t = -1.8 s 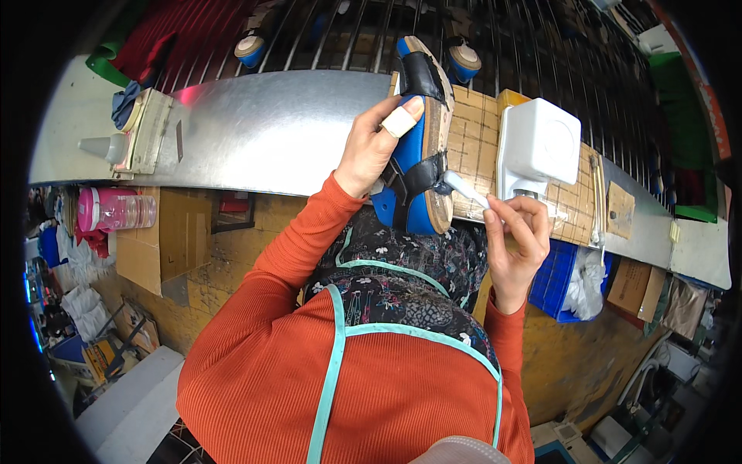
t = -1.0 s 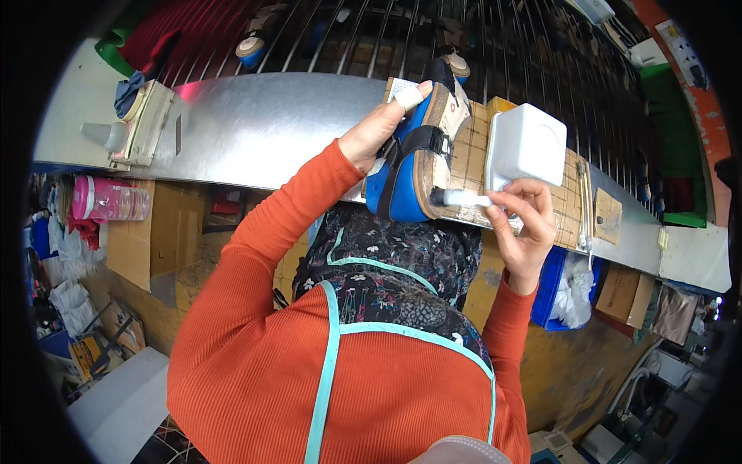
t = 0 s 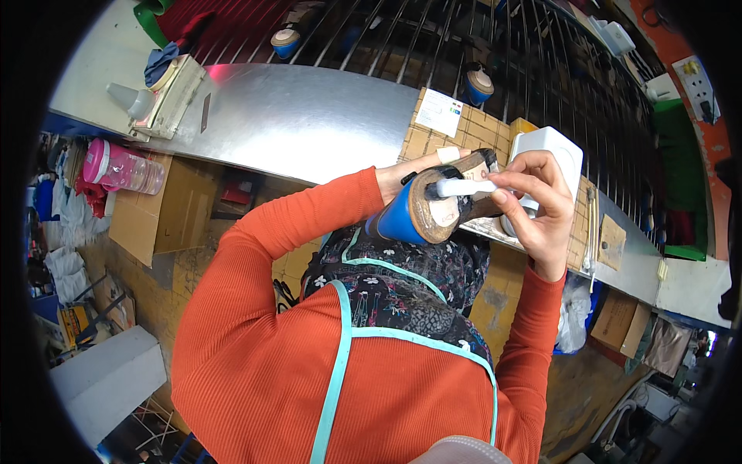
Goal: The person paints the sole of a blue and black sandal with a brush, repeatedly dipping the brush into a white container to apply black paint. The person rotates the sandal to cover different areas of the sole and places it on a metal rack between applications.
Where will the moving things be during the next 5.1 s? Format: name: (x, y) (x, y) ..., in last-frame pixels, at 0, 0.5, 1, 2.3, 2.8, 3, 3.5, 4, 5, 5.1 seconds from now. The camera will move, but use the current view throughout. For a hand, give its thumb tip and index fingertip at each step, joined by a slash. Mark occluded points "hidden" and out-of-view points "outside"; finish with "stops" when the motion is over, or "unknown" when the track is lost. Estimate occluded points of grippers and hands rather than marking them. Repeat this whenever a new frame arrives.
black-strapped sandal on blue last: (436, 200) (436, 213) (443, 248) (444, 218) (456, 142) (466, 163) (448, 158) (429, 138) (613, 167) (613, 165)
white-handled brush: (475, 187) (465, 210) (458, 217) (517, 189) (468, 220) (528, 162) (529, 182) (470, 203) (628, 240) (630, 227)
left hand: (461, 147)/(483, 172) (459, 182)/(480, 208) (440, 202)/(473, 229) (445, 158)/(486, 185) (431, 96)/(483, 110) (449, 125)/(481, 134) (421, 125)/(463, 124) (412, 93)/(450, 104) (394, 160)/(358, 122) (381, 164)/(347, 129)
right hand: (491, 195)/(491, 178) (478, 209)/(477, 193) (475, 213)/(470, 196) (524, 203)/(525, 186) (480, 233)/(489, 216) (530, 188)/(542, 174) (533, 203)/(543, 191) (499, 211)/(495, 202) (625, 219)/(623, 222) (627, 204)/(627, 217)

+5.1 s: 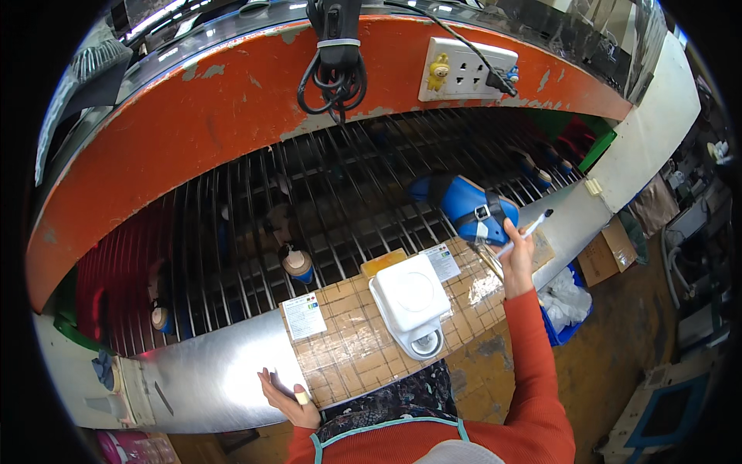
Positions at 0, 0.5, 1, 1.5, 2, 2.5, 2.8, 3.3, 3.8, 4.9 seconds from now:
black-strapped sandal on blue last: (466, 209) (449, 188) (433, 193) stops
white-handled brush: (526, 232) (479, 187) (538, 180) (549, 172) (543, 150) (616, 273) (503, 361) (446, 334) (454, 337) (404, 357)
black-strapped sandal on blue last: (534, 171) (534, 171) (534, 171) (531, 169) (534, 163) (525, 286) (395, 419) (292, 417) (287, 404) (362, 396)
left hand: (296, 382)/(257, 372) (297, 378)/(260, 370) (281, 377)/(250, 369) (274, 384)/(248, 371) (282, 380)/(255, 368) (385, 375)/(365, 335) (391, 445)/(403, 377) (295, 456)/(257, 377) (300, 431)/(251, 365) (363, 363)/(353, 349)
right hand: (507, 220)/(517, 225) (456, 206)/(472, 197) (524, 193)/(532, 188) (530, 179)/(543, 179) (530, 168)/(547, 159) (579, 298)/(588, 280) (477, 393)/(480, 373) (451, 338)/(451, 333) (455, 337)/(459, 335) (410, 365)/(409, 353)

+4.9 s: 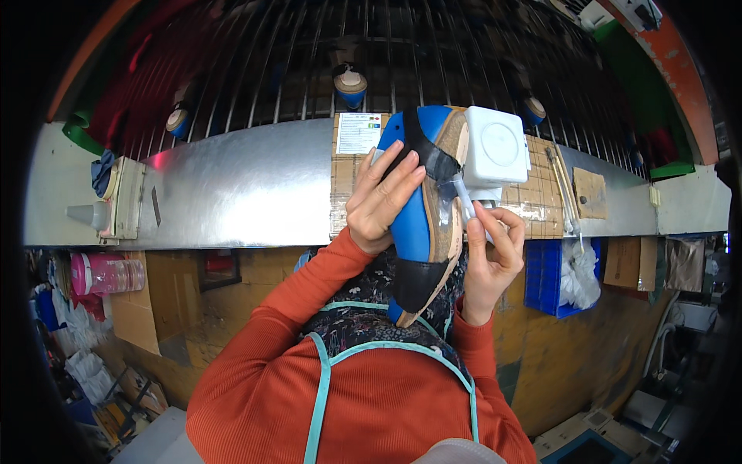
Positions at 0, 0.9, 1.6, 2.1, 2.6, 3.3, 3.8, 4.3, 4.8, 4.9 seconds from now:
white-handled brush: (467, 206) (496, 166) (495, 187) (508, 187) (484, 217) (482, 221) (492, 208) (481, 217) (471, 233) (469, 237)
black-strapped sandal on blue last: (424, 215) (426, 205) (427, 210) (431, 214) (429, 209) (422, 206) (425, 208) (418, 203) (420, 193) (420, 192)
left hand: (419, 194)/(421, 167) (422, 203)/(428, 177) (426, 204)/(436, 176) (427, 199)/(440, 175) (423, 194)/(437, 177) (416, 189)/(429, 173) (416, 186)/(436, 177) (410, 179)/(428, 165) (410, 165)/(418, 143) (410, 163)/(417, 141)
right hand: (469, 221)/(476, 203) (492, 180)/(503, 163) (502, 199)/(507, 182) (509, 201)/(516, 185) (488, 235)/(498, 217) (489, 230)/(496, 212) (502, 219)/(505, 201) (493, 223)/(491, 208) (475, 240)/(478, 224) (471, 244)/(475, 228)

